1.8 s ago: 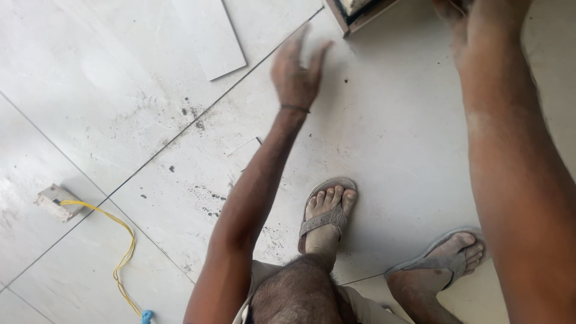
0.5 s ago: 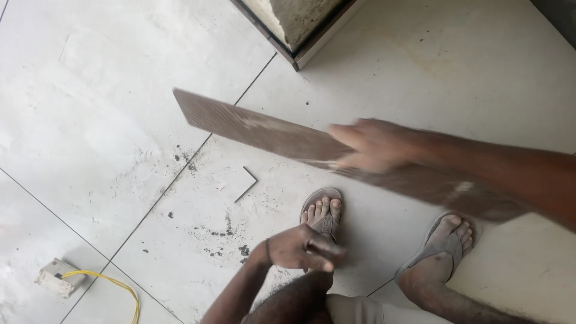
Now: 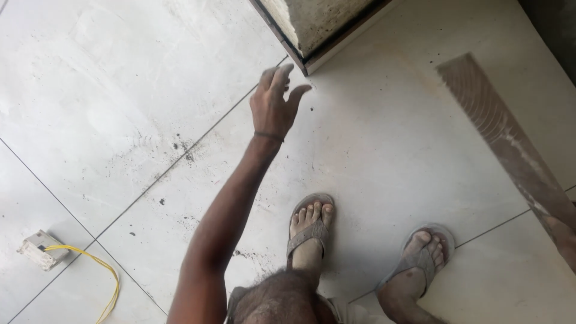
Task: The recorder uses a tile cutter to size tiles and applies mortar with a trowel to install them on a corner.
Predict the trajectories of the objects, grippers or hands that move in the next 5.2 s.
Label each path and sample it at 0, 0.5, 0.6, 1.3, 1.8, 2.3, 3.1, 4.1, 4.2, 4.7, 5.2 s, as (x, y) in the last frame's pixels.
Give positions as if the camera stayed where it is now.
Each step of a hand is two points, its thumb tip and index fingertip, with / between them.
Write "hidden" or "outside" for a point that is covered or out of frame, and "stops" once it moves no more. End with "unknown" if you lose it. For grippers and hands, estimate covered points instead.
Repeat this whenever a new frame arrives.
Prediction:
long tile strip with grey face and ridged brown back: (426, 128) (496, 89) (493, 89) (494, 101) (454, 110) (432, 122) (428, 121) (432, 125) stops
left hand: (309, 83)/(291, 65) (308, 77)/(288, 68) (306, 76)/(289, 70) (305, 72)/(294, 70) (303, 71)/(293, 68) (300, 72)/(293, 70) (300, 73)/(292, 71) (304, 69)/(293, 74) (303, 69)/(292, 75) (302, 69)/(292, 79) (305, 76)/(301, 80)

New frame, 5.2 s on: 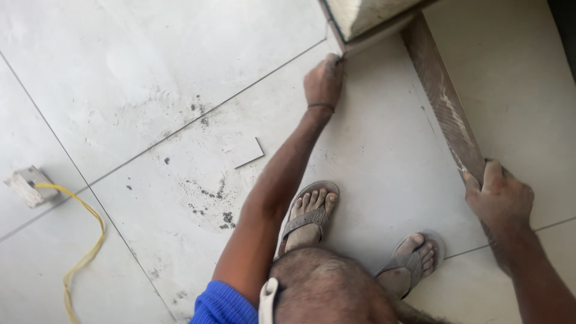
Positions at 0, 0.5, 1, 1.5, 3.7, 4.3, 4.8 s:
long tile strip with grey face and ridged brown back: (455, 131) (471, 135) (494, 132) (514, 123) hidden (456, 118) (442, 126)
left hand: (341, 60)/(337, 63) (350, 62)/(349, 59) (350, 61)/(348, 57) (348, 58)/(342, 51) (356, 51)/(346, 41) (354, 52)/(346, 43) (353, 53)/(346, 48)
right hand: (467, 176)/(489, 180) (480, 183)/(503, 190) (504, 183)/(529, 192) (524, 175)/(547, 185) unknown

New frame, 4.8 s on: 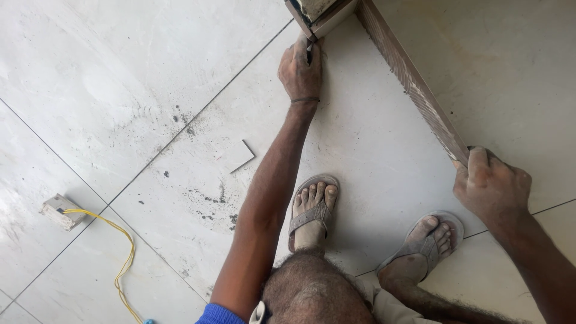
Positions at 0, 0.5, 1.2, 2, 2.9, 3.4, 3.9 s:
long tile strip with grey face and ridged brown back: (432, 112) (427, 105) (443, 138) (401, 144) (445, 147) (456, 156) (459, 153)
left hand: (317, 44)/(307, 41) (319, 39)/(307, 34) (321, 37)/(312, 29) (322, 39)/(314, 28) (324, 40)/(309, 28) (332, 31)/(294, 6) (326, 35)/(296, 6)
right hand: (463, 165)/(474, 168) (462, 168)/(474, 172) (455, 178)/(479, 174) (417, 197)/(436, 196) (448, 208)/(466, 210) (457, 214)/(478, 222) (459, 208)/(478, 211)

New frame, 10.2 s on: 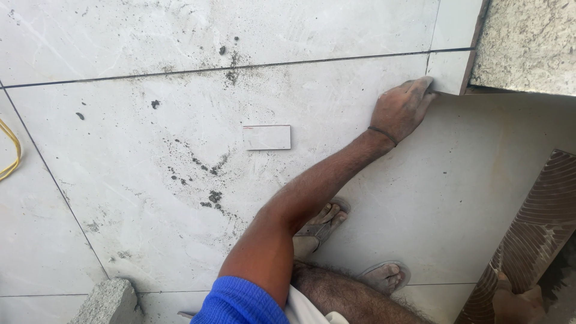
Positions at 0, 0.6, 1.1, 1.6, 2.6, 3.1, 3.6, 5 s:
long tile strip with grey face and ridged brown back: (529, 238) (518, 238) (388, 159) (361, 40) (410, 64) (413, 68) (402, 55) (395, 65)
left hand: (434, 95)/(427, 79) (439, 129)/(419, 65) (408, 217)/(413, 185) (353, 15)/(343, 1) outside outside outside outside
right hand: (543, 274)/(563, 291) (488, 284)/(504, 304) (422, 226)/(416, 199) (405, 178)/(435, 163) (410, 150)/(422, 145) (431, 149)/(440, 146) (468, 98)/(482, 100) (455, 83)/(460, 89)

